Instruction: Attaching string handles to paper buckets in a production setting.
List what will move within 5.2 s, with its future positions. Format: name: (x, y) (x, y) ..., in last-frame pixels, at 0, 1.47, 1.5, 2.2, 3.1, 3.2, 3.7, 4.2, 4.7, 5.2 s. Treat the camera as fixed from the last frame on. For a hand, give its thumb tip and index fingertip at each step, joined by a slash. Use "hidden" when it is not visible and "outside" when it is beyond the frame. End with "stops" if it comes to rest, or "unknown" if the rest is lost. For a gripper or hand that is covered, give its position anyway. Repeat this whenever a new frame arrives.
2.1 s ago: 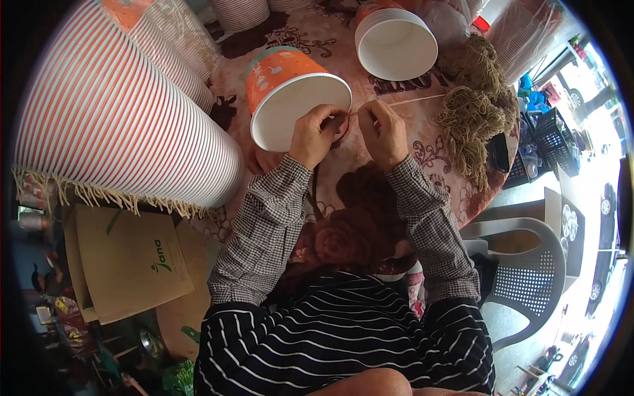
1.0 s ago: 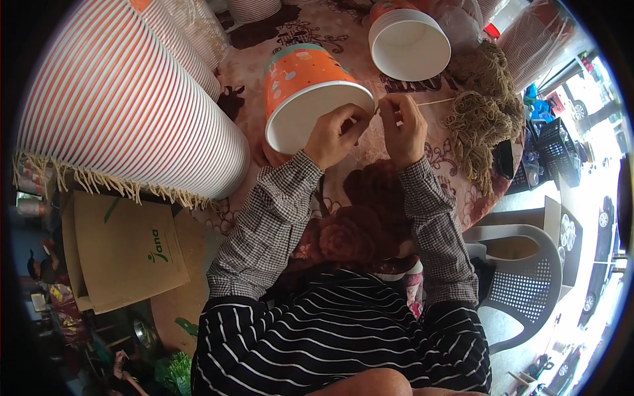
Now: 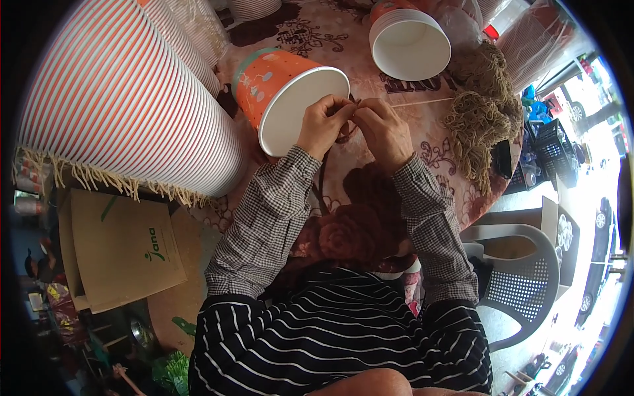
orange paper bucket: (289, 99) (294, 97) (294, 97) (291, 99) (290, 99) (290, 99) (291, 99) (304, 95) stops

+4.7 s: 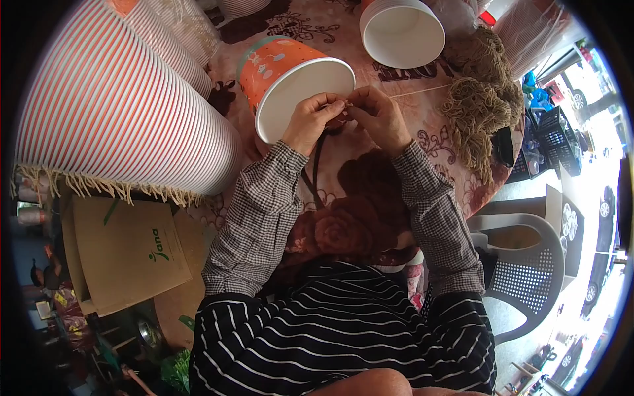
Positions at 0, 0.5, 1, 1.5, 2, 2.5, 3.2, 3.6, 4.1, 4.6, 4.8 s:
piece of jute twine: (396, 96) (400, 99) (400, 102) (399, 101) (396, 101) (401, 101) (372, 103) (361, 107) (357, 112) (353, 113) (351, 113)
right hand: (351, 109)/(350, 98) (353, 107)/(352, 101) (354, 106)/(353, 101) (357, 104)/(357, 104) (358, 102)/(359, 104) (364, 99)/(366, 96) (404, 101)/(409, 106) (377, 100)/(374, 100) (361, 115)/(360, 114) stops

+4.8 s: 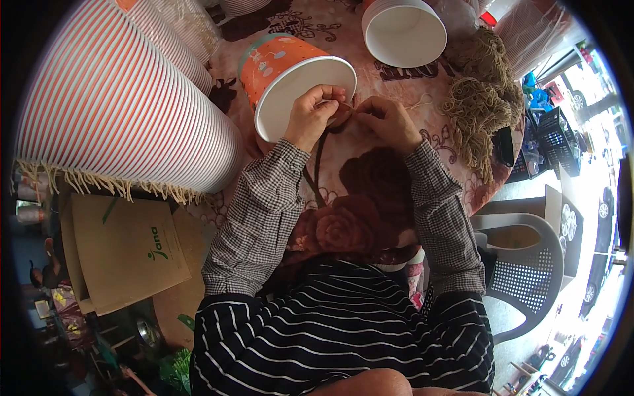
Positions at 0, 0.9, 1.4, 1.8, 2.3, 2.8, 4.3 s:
left hand: (337, 101)/(344, 93) (334, 98)/(333, 107) (341, 114)/(342, 105) (343, 111)/(342, 104) stops

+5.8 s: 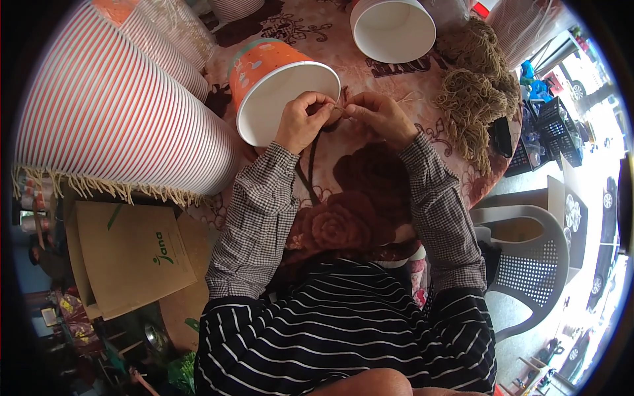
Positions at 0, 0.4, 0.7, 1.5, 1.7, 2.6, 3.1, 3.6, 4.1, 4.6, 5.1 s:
orange paper bucket: (282, 90) (284, 89) (285, 88) (286, 89) (287, 88) (297, 81) (298, 79) (292, 85) (292, 82) (286, 84) (279, 85)
left hand: (332, 105)/(331, 102) (334, 107)/(334, 104) (334, 106)/(333, 103) (331, 106)/(327, 107) (339, 115)/(346, 123) (345, 102)/(349, 109) (346, 108)/(352, 114) (350, 115)/(351, 123) (340, 115)/(346, 106) (335, 106)/(342, 107) (333, 101)/(338, 105)
right hand: (351, 108)/(349, 108) (349, 112)/(350, 115) (348, 114)/(350, 118) (350, 114)/(351, 119) (349, 115)/(351, 120) (351, 112)/(351, 114) (357, 106)/(358, 107) (359, 106)/(362, 104) (359, 103)/(362, 100) (350, 116)/(352, 112) (346, 113)/(347, 112)

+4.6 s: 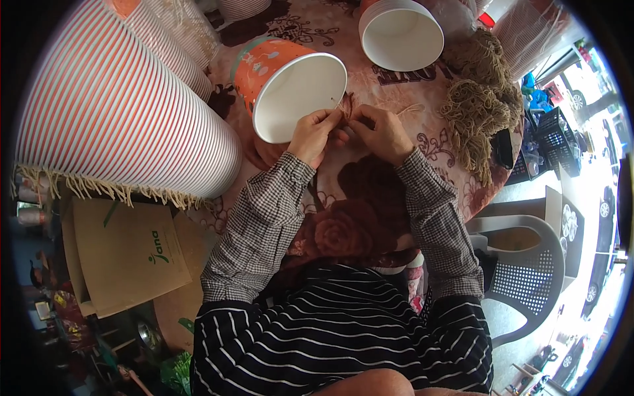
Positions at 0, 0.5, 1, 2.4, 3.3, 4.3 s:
orange paper bucket: (291, 88) (284, 89) (275, 83) (288, 83) (293, 83) (298, 81)
piece of jute twine: (349, 118) (344, 118) (335, 123) (336, 118) (339, 117) (342, 121)
left hand: (339, 112)/(346, 114) (337, 108)/(342, 112) (327, 103)/(333, 109) (345, 124)/(348, 127) (345, 131)/(340, 130) (338, 116)/(341, 118)
right hand: (354, 123)/(356, 119) (350, 120)/(351, 119) (342, 127)/(344, 127) (338, 115)/(342, 114) (344, 117)/(348, 116) (346, 126)/(345, 128)

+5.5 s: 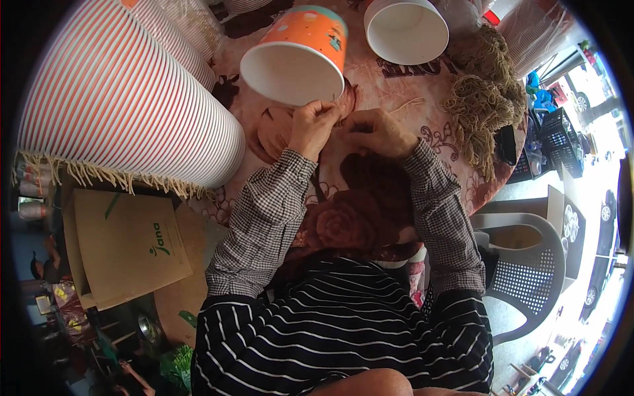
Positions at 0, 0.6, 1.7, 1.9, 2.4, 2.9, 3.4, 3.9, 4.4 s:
orange paper bucket: (297, 57) (340, 48) (335, 51) (338, 46) (323, 53) (320, 50) (309, 50) (306, 50) (298, 52)
piece of jute twine: (342, 124) (343, 108) (391, 103) (398, 104) (393, 110) (382, 118) (376, 122) stops
left hand: (342, 107)/(342, 111) (320, 94)/(324, 95) (349, 107)/(348, 100) (345, 108)/(346, 101) (332, 99)/(339, 100) (324, 93)/(327, 101) (324, 93)/(331, 104) (326, 99)/(329, 100) (322, 97)/(324, 102)
right hand: (347, 138)/(346, 138) (352, 116)/(351, 113) (365, 92)/(373, 117) (358, 90)/(362, 113) (343, 92)/(343, 112) (332, 132)/(331, 131) (337, 137)/(340, 131) (343, 133)/(346, 128) (338, 141)/(341, 137)

